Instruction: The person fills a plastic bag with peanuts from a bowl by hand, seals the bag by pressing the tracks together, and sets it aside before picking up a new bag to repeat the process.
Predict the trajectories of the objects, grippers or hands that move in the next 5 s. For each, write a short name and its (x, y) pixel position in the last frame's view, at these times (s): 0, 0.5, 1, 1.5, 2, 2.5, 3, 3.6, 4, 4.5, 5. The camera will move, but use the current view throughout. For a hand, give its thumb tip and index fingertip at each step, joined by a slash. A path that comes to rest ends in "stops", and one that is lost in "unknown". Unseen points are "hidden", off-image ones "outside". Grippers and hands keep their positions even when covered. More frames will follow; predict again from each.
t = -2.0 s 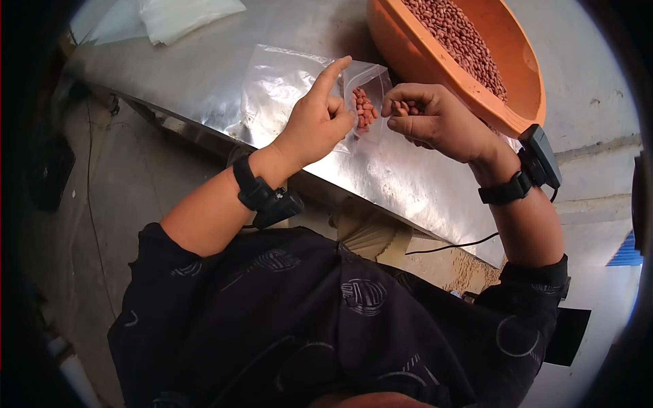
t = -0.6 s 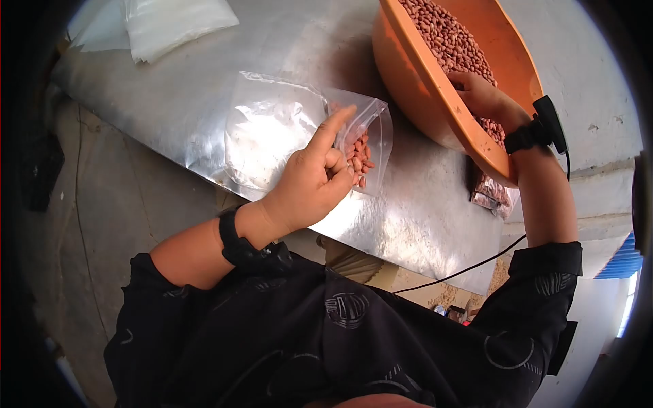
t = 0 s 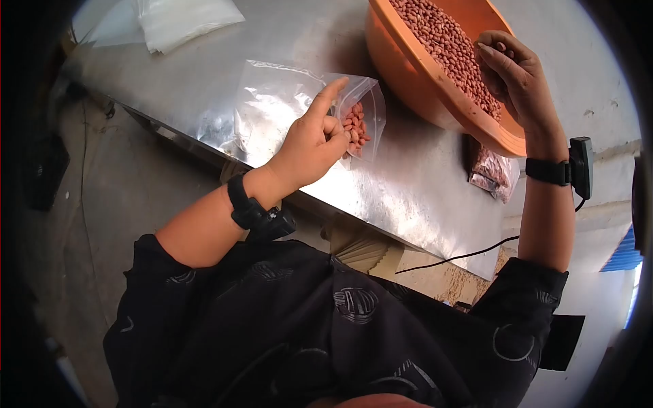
clear zip bag with peanuts: (301, 105) (295, 106) (294, 105) (301, 105) (300, 109) (301, 110) (297, 109) (291, 109) (293, 110) (339, 113) (286, 68)
handful of peanuts: (500, 53) (368, 94) hidden hidden hidden hidden hidden hidden hidden hidden hidden
handful of peanuts: hidden hidden hidden hidden hidden (482, 56) (410, 109) (358, 120) hidden hidden hidden
left hand: (343, 137)/(342, 84) (349, 138)/(345, 82) (344, 133)/(337, 79) (342, 138)/(339, 83) (339, 143)/(342, 88) (344, 141)/(345, 88) (344, 140)/(342, 85) (350, 147)/(353, 84) (344, 139)/(341, 79) (342, 134)/(336, 77) outside
right hand: (481, 47)/(473, 46) (354, 103)/(352, 104) (373, 92)/(364, 81) (444, 65)/(444, 54) (439, 72)/(437, 68) (467, 51)/(464, 52) (388, 113)/(383, 119) (345, 97)/(345, 98) (350, 104)/(352, 97) (372, 111)/(376, 83) (414, 5)/outside

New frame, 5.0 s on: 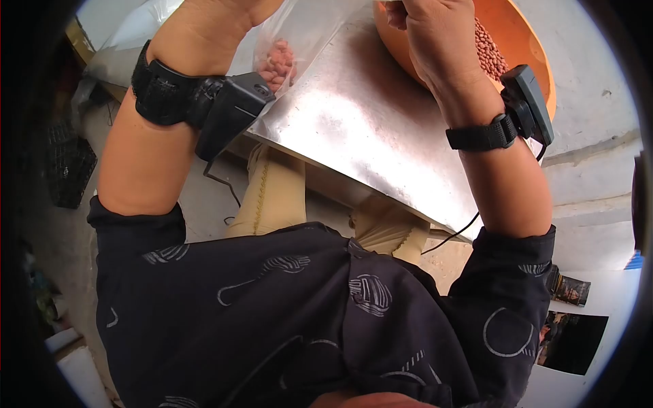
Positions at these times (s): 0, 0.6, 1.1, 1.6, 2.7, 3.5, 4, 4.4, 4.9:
clear zip bag with peanuts: (291, 46) (328, 79) (325, 82) (323, 83) (324, 81) (328, 83) (327, 83) stops
left hand: outside (375, 89)/(367, 49) (362, 101)/(354, 71) (362, 102)/(355, 70) (371, 113)/(369, 67) (364, 108)/(357, 69) (363, 106)/(356, 68) (364, 109)/(358, 68) (368, 112)/(362, 67)
right hand: outside (481, 41)/(476, 37) (444, 41)/(443, 34) (443, 45)/(442, 43) (373, 87)/(367, 88) (466, 71)/(456, 68) (474, 53)/(474, 51) (432, 54)/(418, 58) (374, 74)/(369, 78)

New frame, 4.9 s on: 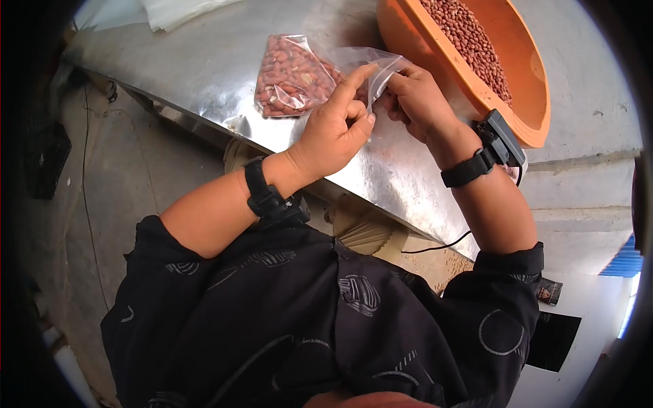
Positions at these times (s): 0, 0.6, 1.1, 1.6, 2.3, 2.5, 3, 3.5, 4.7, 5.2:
right hand: (379, 77)/(373, 80) (501, 46)/(492, 38) (478, 78)/(462, 78) (477, 81)/(476, 79) (376, 83)/(371, 83) (367, 74)/(361, 69) (503, 39)/(493, 32) (466, 72)/(452, 74) (382, 81)/(379, 92) (429, 63)/(416, 58)

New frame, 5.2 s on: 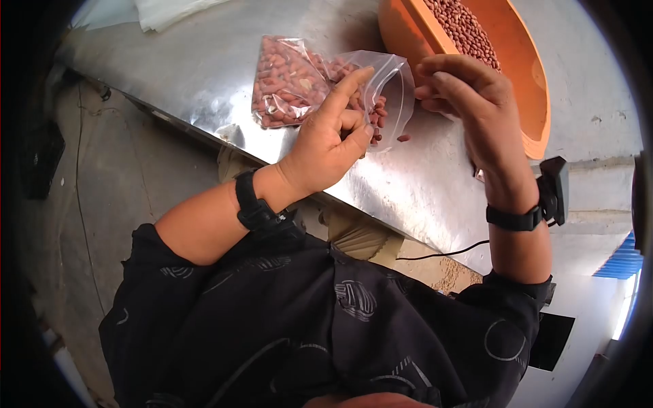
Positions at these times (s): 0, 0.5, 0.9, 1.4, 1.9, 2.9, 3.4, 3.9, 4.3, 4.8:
right hand: (437, 74)/(423, 67) (458, 68)/(446, 64) (455, 79)/(446, 75) (506, 54)/(494, 46) (369, 67)/(363, 70) (410, 153)/(410, 149) (506, 45)/(498, 33) (483, 57)/(488, 51) (458, 62)/(449, 61) (475, 52)/(471, 53)

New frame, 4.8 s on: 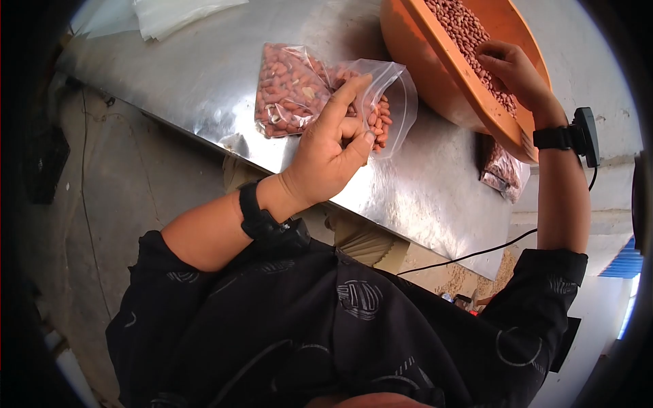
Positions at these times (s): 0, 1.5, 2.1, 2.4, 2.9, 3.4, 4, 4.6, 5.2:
left hand: (366, 139)/(360, 83) (366, 135)/(355, 74) (365, 133)/(355, 73) (365, 136)/(357, 76) (366, 136)/(356, 73) (362, 128)/(348, 70) stops
right hand: (479, 57)/(475, 57) (474, 88)/(466, 83) (468, 69)/(467, 69) (504, 50)/(492, 42) (362, 83)/(361, 87) (390, 71)/(381, 64) (475, 96)/(462, 91) (495, 58)/(490, 56) (357, 73)/(359, 70)

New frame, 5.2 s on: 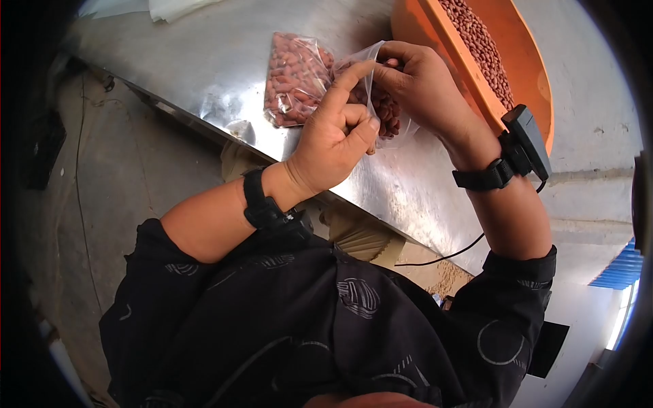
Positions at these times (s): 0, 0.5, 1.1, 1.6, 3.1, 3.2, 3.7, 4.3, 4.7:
clear zip bag with peanuts: (329, 84) (328, 80) (360, 87) (358, 14) (342, 78) (342, 79) (345, 82) (342, 80) (350, 81)
left hand: (372, 124)/(365, 63) (368, 116)/(355, 59) (384, 94)/(369, 28) unknown
right hand: (372, 68)/(372, 66) (409, 61)/(414, 59) (412, 78)/(405, 69) (471, 2)/outside (475, 105)/(461, 94) (474, 102)/(463, 93) (501, 103)/(486, 100) (396, 81)/(385, 79) (525, 42)/(515, 33)

